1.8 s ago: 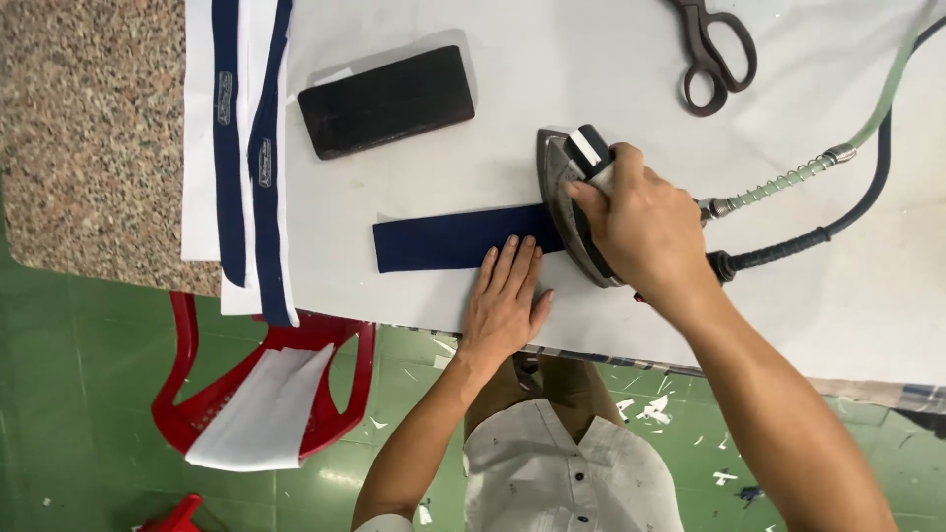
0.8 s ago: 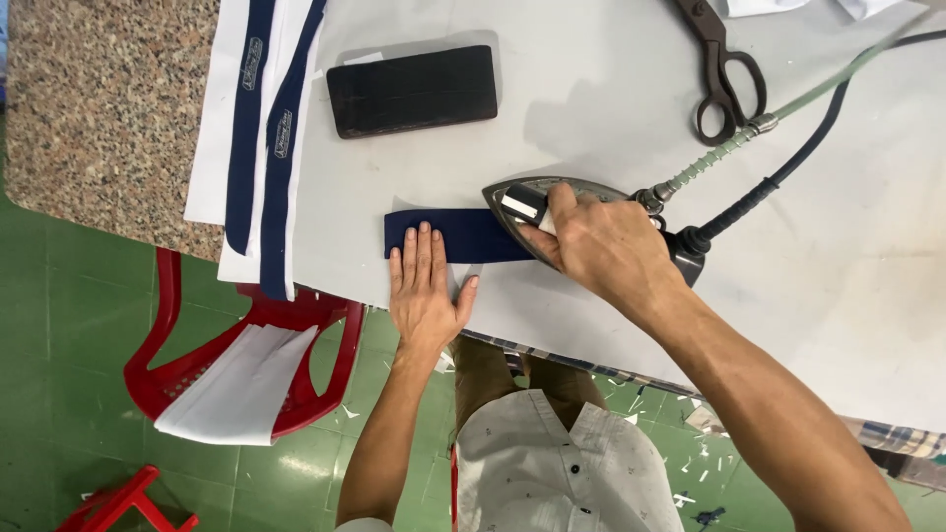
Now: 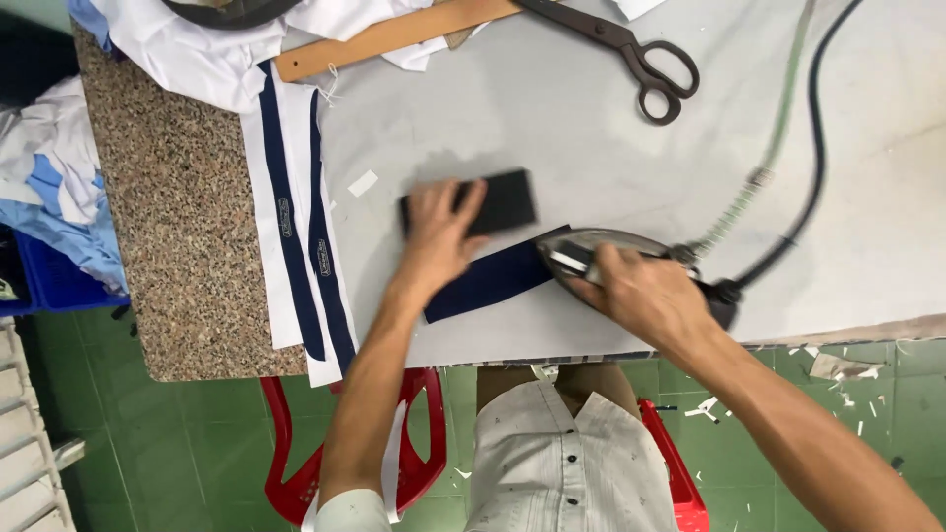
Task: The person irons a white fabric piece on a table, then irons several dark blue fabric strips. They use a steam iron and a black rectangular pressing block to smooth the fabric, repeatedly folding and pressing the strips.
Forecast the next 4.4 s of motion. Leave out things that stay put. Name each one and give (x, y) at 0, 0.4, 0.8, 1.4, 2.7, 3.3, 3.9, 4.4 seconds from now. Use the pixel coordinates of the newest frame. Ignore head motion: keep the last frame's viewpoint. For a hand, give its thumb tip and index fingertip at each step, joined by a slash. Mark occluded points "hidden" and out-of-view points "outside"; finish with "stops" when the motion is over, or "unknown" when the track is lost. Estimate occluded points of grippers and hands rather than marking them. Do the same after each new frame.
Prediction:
steam iron: (636, 276) (765, 233) (769, 231) (770, 230) (775, 229) (725, 280) (664, 287) (661, 279)
black rectangular pressing block: (469, 207) (584, 249) (582, 248) (413, 112) stops
folded dark blue fabric strip: (498, 276) (498, 276) (498, 276) (502, 276) (520, 281) stops
left hand: (483, 243)/(483, 183) (580, 280)/(610, 236) (578, 279)/(607, 234) (600, 301)/(578, 252) (488, 336)/(506, 337) (595, 287)/(590, 236) (582, 278)/(586, 229) (581, 278)/(585, 229)
right hand: (577, 285)/(612, 267) (775, 215)/(817, 185) (749, 259)/(827, 185) (760, 200)/(805, 185) (761, 202)/(802, 187) (710, 272)/(735, 244) (626, 283)/(656, 261) (632, 274)/(659, 254)

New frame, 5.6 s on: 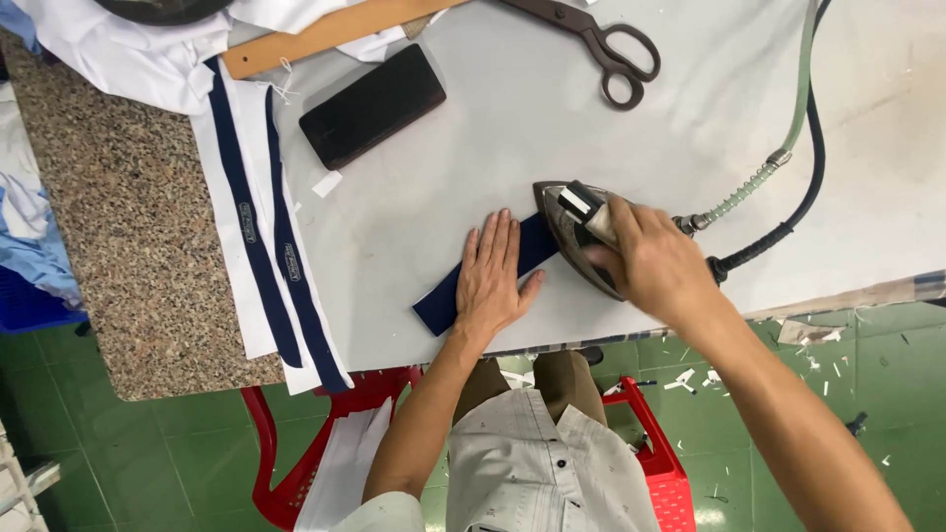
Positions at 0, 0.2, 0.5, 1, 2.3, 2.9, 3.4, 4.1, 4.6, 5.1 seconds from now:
steam iron: (609, 241) (608, 239) (586, 208) (594, 231) (676, 182) (742, 208) (739, 205) (733, 207) (779, 193) (779, 193)
black rectangular pressing block: (372, 106) (372, 106) (372, 106) (386, 145) (548, 242) (538, 226) (396, 160) stops
folded dark blue fabric strip: (488, 272) (488, 270) (487, 265) (488, 278) (488, 278) (488, 278) (508, 267) (499, 269) (515, 278) (579, 359)
left hand: (545, 272)/(518, 222) (545, 272)/(517, 222) (528, 256)/(497, 208) (425, 164)/(393, 112) (557, 270)/(579, 230) (547, 249)/(568, 210) (530, 250)/(524, 215) (514, 262)/(481, 231) (522, 289)/(519, 293) (545, 320)/(549, 303)
right hand: (607, 263)/(616, 208) (573, 231)/(607, 204) (550, 198)/(586, 185) (559, 213)/(598, 211) (634, 172)/(671, 153) (772, 255)/(772, 200) (721, 192)/(738, 170) (712, 189)/(749, 153) (545, 290)/(558, 259) (551, 345)/(545, 331)

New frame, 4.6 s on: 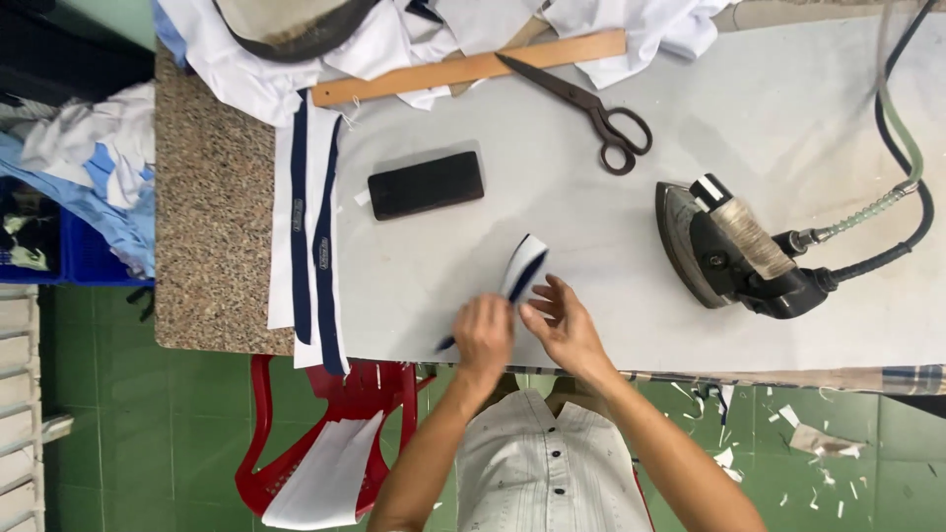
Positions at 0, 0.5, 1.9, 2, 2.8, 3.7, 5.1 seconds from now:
steam iron: (727, 251) (727, 251) (728, 249) (724, 250) (665, 284) (642, 286) (655, 286)
folded dark blue fabric strip: (500, 291) (517, 332) (516, 301) stops
left hand: (509, 308)/(505, 310) (503, 310)/(510, 299) (559, 322)/(535, 290) (561, 316)/(545, 283) (571, 300)/(568, 259) (571, 301)/(566, 260) (570, 289)/(561, 253)
right hand: (524, 307)/(543, 287) (511, 341)/(509, 329) (729, 298)/(775, 253) (736, 302)/(774, 257) (639, 284)/(657, 251) (612, 289)/(632, 269) (619, 286)/(647, 267)

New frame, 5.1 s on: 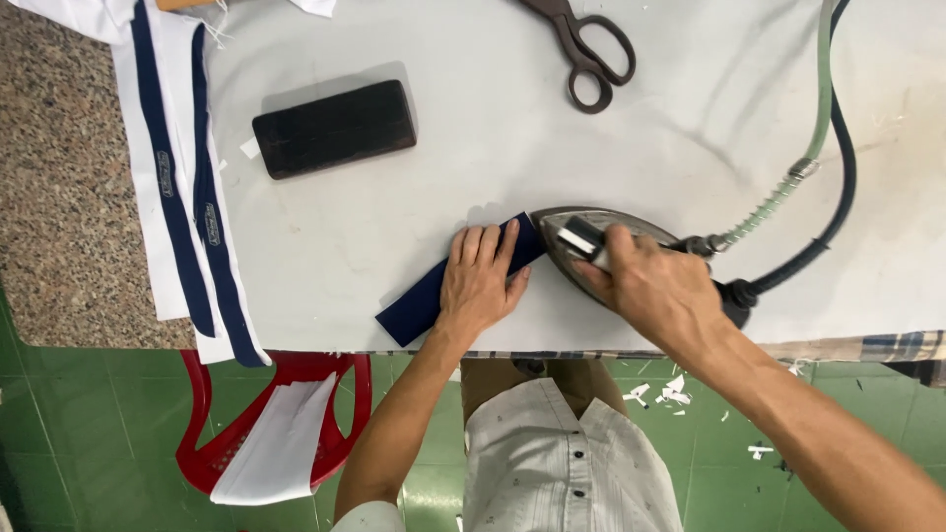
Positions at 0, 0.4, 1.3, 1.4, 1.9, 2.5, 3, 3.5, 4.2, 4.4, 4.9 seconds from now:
steam iron: (628, 263) (692, 243) (606, 252) (600, 253) (590, 238) (598, 251) (608, 264) (744, 298) (775, 280) (779, 281) (753, 282)
black rectangular pressing block: (334, 129) (334, 129) (334, 129) (334, 129) (334, 129) (334, 129) (437, 158) (529, 202) stops
left hand: (527, 264)/(516, 221) (526, 266)/(512, 223) (527, 265)/(512, 220) (527, 265)/(512, 219) (527, 264)/(510, 219) (440, 196)/(423, 142) (452, 202)/(480, 134) (502, 227)/(578, 201) (514, 220)/(571, 201) (515, 222)/(572, 201) (520, 227)/(576, 204)
right hand: (585, 268)/(621, 242) (704, 250)/(741, 200) (572, 257)/(598, 212) (566, 253)/(595, 219) (555, 236)/(595, 223) (556, 244)/(596, 235) (567, 262)/(601, 245) (724, 280)/(768, 261) (746, 236)/(788, 238) (749, 238)/(790, 239) (714, 271)/(744, 247)

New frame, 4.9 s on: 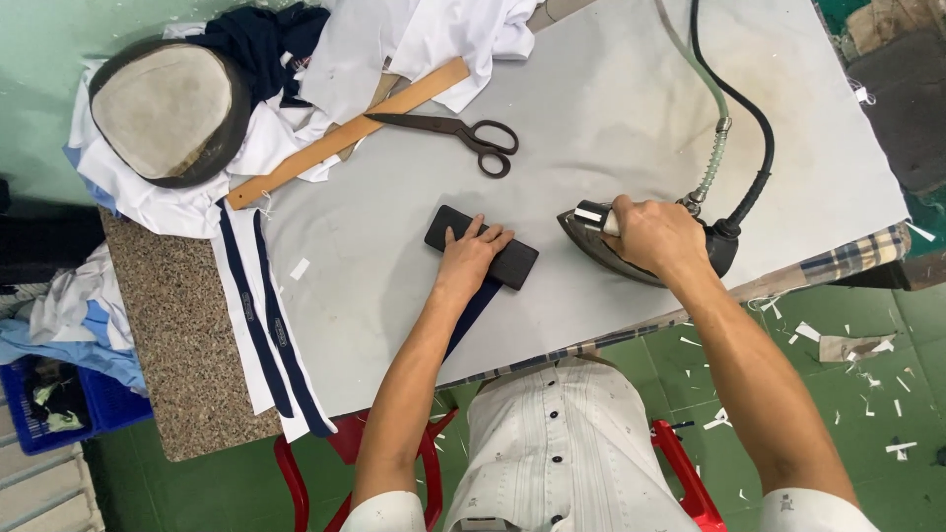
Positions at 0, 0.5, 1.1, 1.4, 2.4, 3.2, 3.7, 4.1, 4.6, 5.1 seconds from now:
steam iron: (643, 244) (641, 244) (639, 240) (638, 237) (613, 251) (486, 196) (445, 172) (422, 180) stops
black rectangular pressing block: (480, 247) (470, 242) (330, 209) stops
folded dark blue fabric strip: (475, 306) (475, 306) (460, 319) (460, 319) (459, 260) (497, 283) stops
left hand: (479, 265)/(513, 236) (461, 263)/(496, 229) (488, 272)/(488, 262) (491, 282)/(495, 262) (481, 329)/(480, 333) (488, 259)/(454, 236) (489, 258)/(457, 232) (495, 268)/(472, 244) (556, 331)/(534, 305) (485, 292)/(471, 272)
right hand: (610, 245)/(627, 222) (611, 242)/(627, 221) (609, 240)/(626, 219) (608, 236)/(626, 217) (584, 258)/(596, 231) (445, 191)/(462, 168) (399, 161)/(419, 146) (372, 166)/(388, 143) (527, 262)/(529, 258) (532, 299)/(543, 288)

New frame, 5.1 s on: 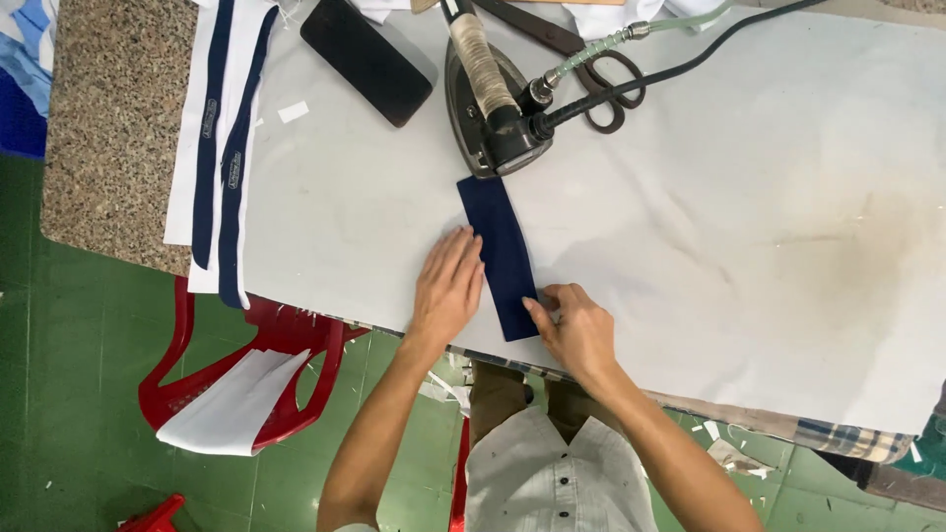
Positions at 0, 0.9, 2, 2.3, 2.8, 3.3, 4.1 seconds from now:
left hand: (486, 267)/(485, 239) (507, 257)/(488, 211) (538, 335)/(509, 271) (538, 333)/(507, 270) (528, 244)/(503, 199) (532, 246)/(503, 198) (496, 235)/(489, 203)
right hand: (530, 303)/(547, 296) (520, 305)/(533, 305) (517, 277)/(533, 276) (516, 272)/(531, 269) (482, 110)/(479, 26) (492, 97)/(480, 6) (522, 303)/(542, 298)

